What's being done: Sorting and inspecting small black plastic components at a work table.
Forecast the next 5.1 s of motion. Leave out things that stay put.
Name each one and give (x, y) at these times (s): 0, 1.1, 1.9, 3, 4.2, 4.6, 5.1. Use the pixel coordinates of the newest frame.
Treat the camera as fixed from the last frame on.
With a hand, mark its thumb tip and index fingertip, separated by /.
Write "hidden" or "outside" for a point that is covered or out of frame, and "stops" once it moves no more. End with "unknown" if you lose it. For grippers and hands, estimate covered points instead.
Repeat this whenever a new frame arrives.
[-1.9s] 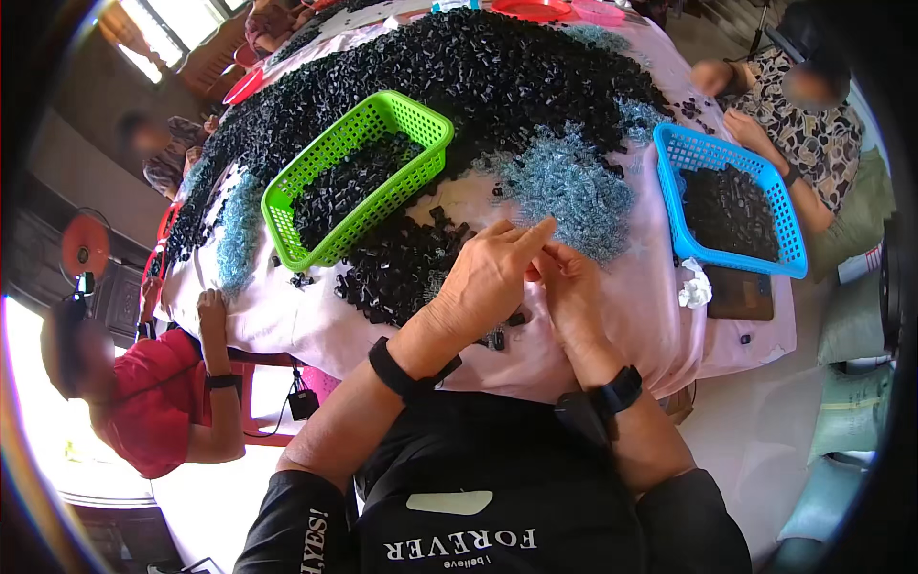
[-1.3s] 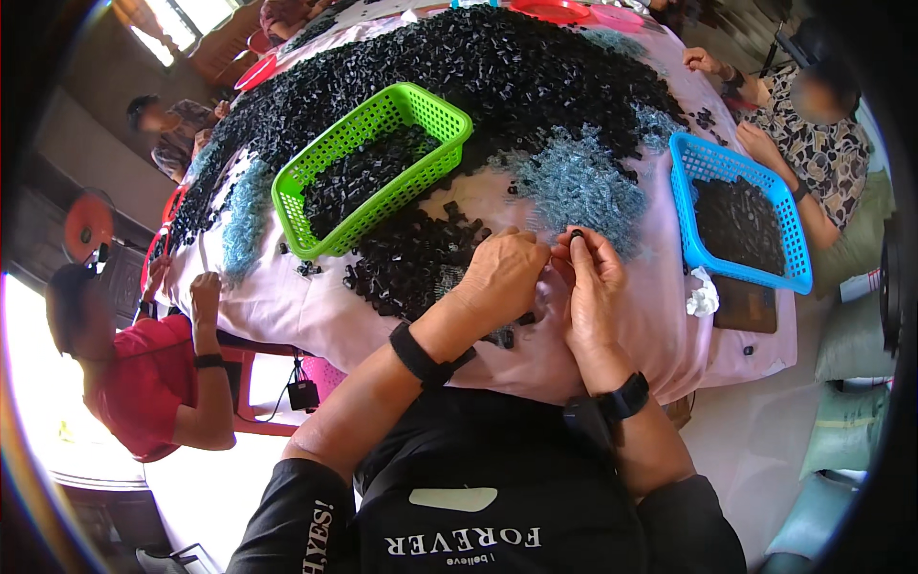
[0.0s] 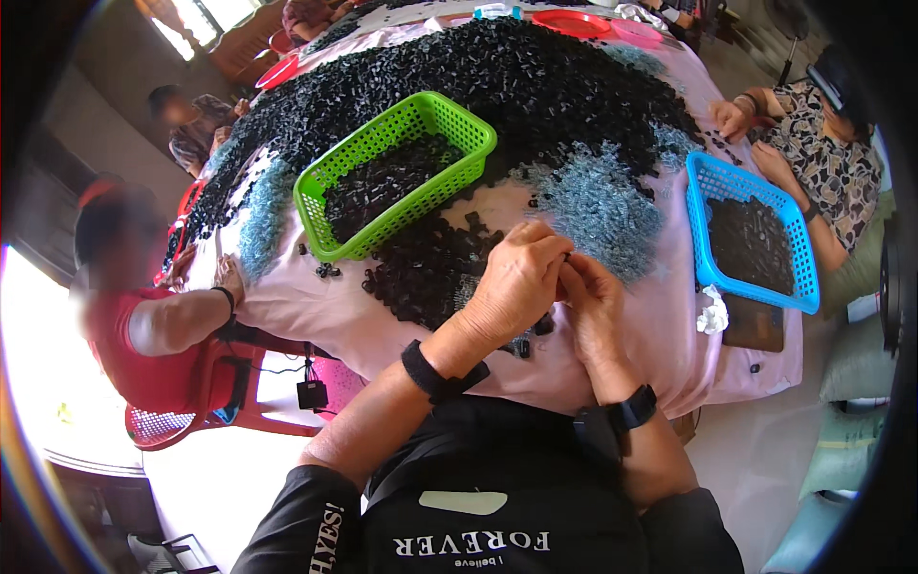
small black plastic component: (565, 257) (554, 268) (556, 276) hidden hidden hidden hidden
left hand: (558, 254)/(564, 244) (548, 281)/(554, 249) (549, 287)/(551, 267) (480, 253)/(498, 233) (460, 244)/(470, 236) (467, 253)/(474, 247) (461, 251)/(468, 245)
right hand: (562, 264)/(553, 256) (564, 263)/(547, 270) (564, 266)/(551, 272) (564, 262)/(541, 248) (578, 271)/(551, 242) (523, 296)/(531, 251) (525, 292)/(526, 258)

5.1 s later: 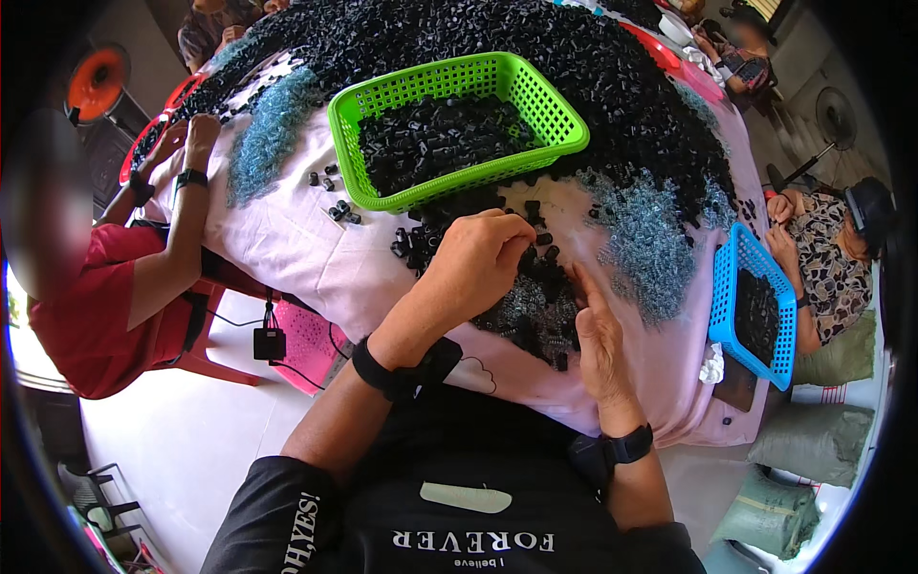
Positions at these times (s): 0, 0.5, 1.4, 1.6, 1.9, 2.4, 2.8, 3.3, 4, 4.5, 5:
left hand: (521, 241)/(527, 236) (534, 246)/(541, 246) (537, 211)/(543, 212) (518, 225)/(524, 229) (530, 267)/(533, 275) (518, 236)/(523, 243) (522, 229)/(528, 232) (524, 236)/(532, 238) (525, 224)/(533, 228) (514, 211)/(521, 216) (519, 223)/(524, 227)
right hand: (586, 308)/(576, 267) (595, 313)/(584, 266) (537, 335)/(556, 274) (552, 324)/(561, 272) (561, 314)/(558, 269) (568, 285)/(565, 250) (551, 280)/(563, 241) (561, 258)/(567, 231) (549, 247)/(553, 224) (553, 257)/(550, 245) (551, 263)/(529, 241)

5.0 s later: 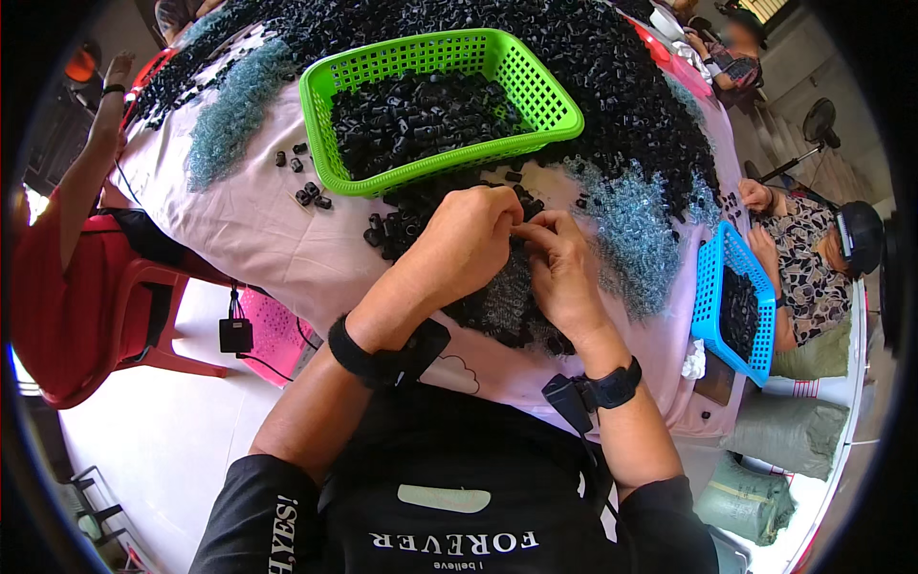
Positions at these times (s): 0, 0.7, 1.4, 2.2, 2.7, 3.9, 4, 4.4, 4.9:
right hand: (537, 254)/(515, 229) (517, 272)/(518, 248) (525, 290)/(534, 263) (515, 273)/(522, 231) (511, 313)/(513, 276) (538, 363)/(531, 291) (539, 351)/(541, 277) (563, 355)/(580, 267) (580, 334)/(603, 263)

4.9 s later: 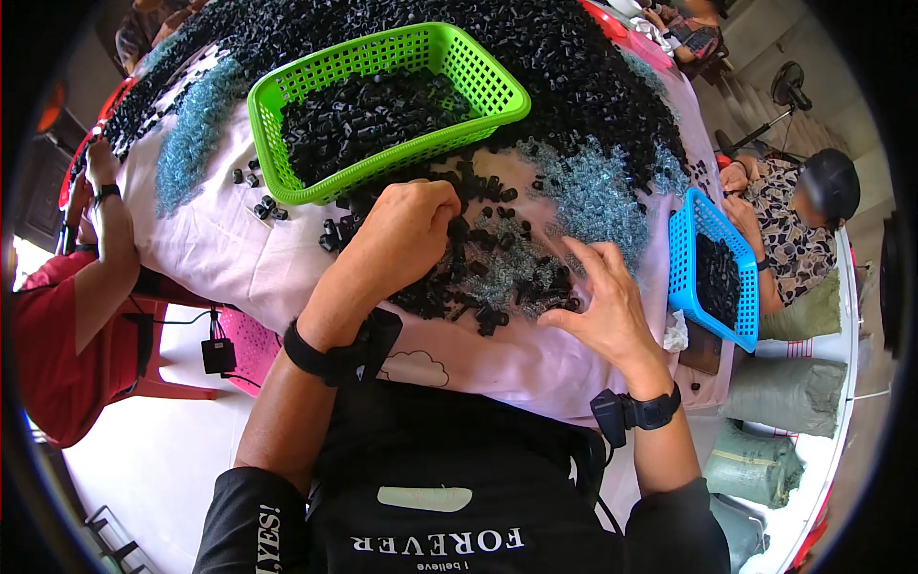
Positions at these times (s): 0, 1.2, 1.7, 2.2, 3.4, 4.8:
right hand: (550, 318)/(566, 243) (503, 280)/(487, 270) (517, 249)/(503, 240) (548, 239)/(529, 239) (539, 260)/(529, 248) (518, 272)/(508, 262)

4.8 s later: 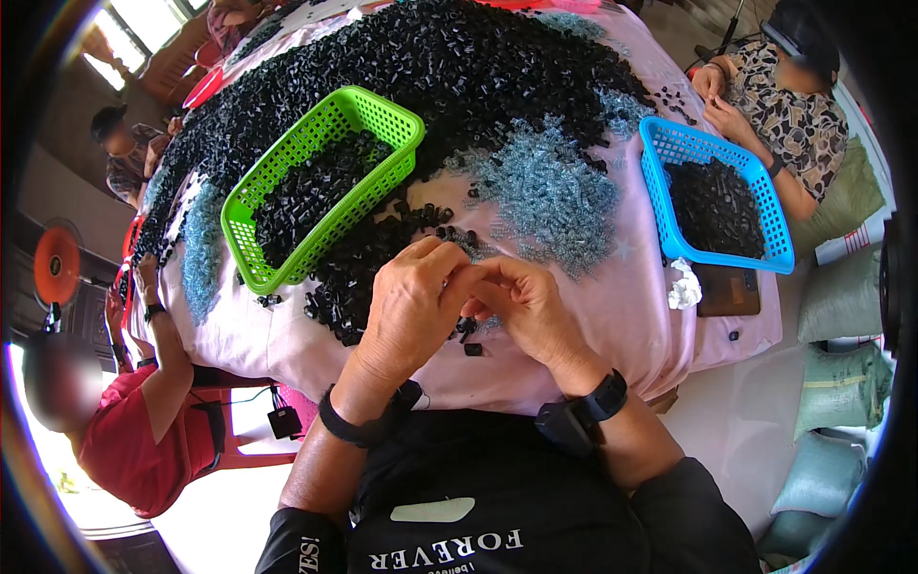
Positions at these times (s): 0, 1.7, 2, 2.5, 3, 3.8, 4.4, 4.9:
small black plastic component: hidden (529, 242) (525, 242) (539, 240) (523, 244) (512, 244) (501, 252) (502, 254)
left hand: (471, 272)/(462, 274) (467, 235)/(469, 230) (464, 237)/(472, 235) (466, 236)/(481, 233) (473, 233)/(486, 225) (451, 228)/(462, 222) (495, 239)/(501, 214) (491, 238)/(506, 207)
right hand: (469, 286)/(461, 278) (524, 243)/(517, 238) (523, 243)/(517, 237) (534, 242)/(523, 238) (523, 247)/(516, 243) (508, 249)/(503, 240) (497, 264)/(497, 248) (501, 255)/(491, 248)

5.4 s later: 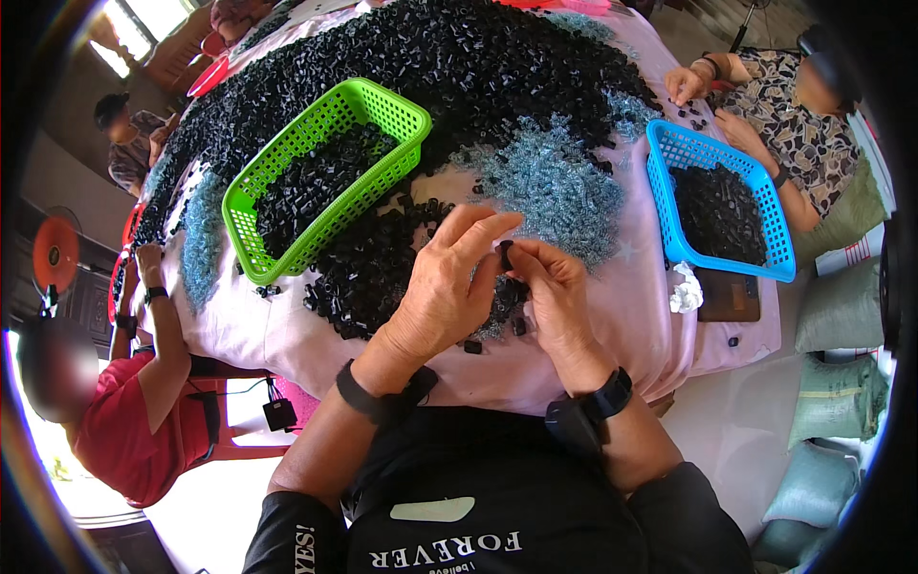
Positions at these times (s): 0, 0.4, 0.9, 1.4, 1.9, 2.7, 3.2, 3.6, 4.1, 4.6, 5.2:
small black plastic component: hidden hidden hidden hidden hidden hidden hidden (500, 219) (493, 225) (486, 230) (486, 230)
left hand: (496, 253)/(515, 213) (496, 274)/(509, 231) (498, 274)/(506, 232) (495, 271)/(510, 235) (409, 192)/(399, 156) (474, 246)/(475, 243) (467, 217)/(462, 205) (482, 230)/(480, 215) (501, 250)/(501, 239) (459, 221)/(454, 213) (454, 211)/(456, 205)
right hand: (509, 250)/(495, 249) (511, 249)/(498, 252) (507, 251)/(491, 264) (509, 248)/(494, 264) (535, 234)/(510, 233) (526, 242)/(504, 215) (545, 236)/(521, 211) (548, 234)/(523, 209) (558, 232)/(536, 211) (547, 240)/(515, 211) (537, 246)/(509, 212)

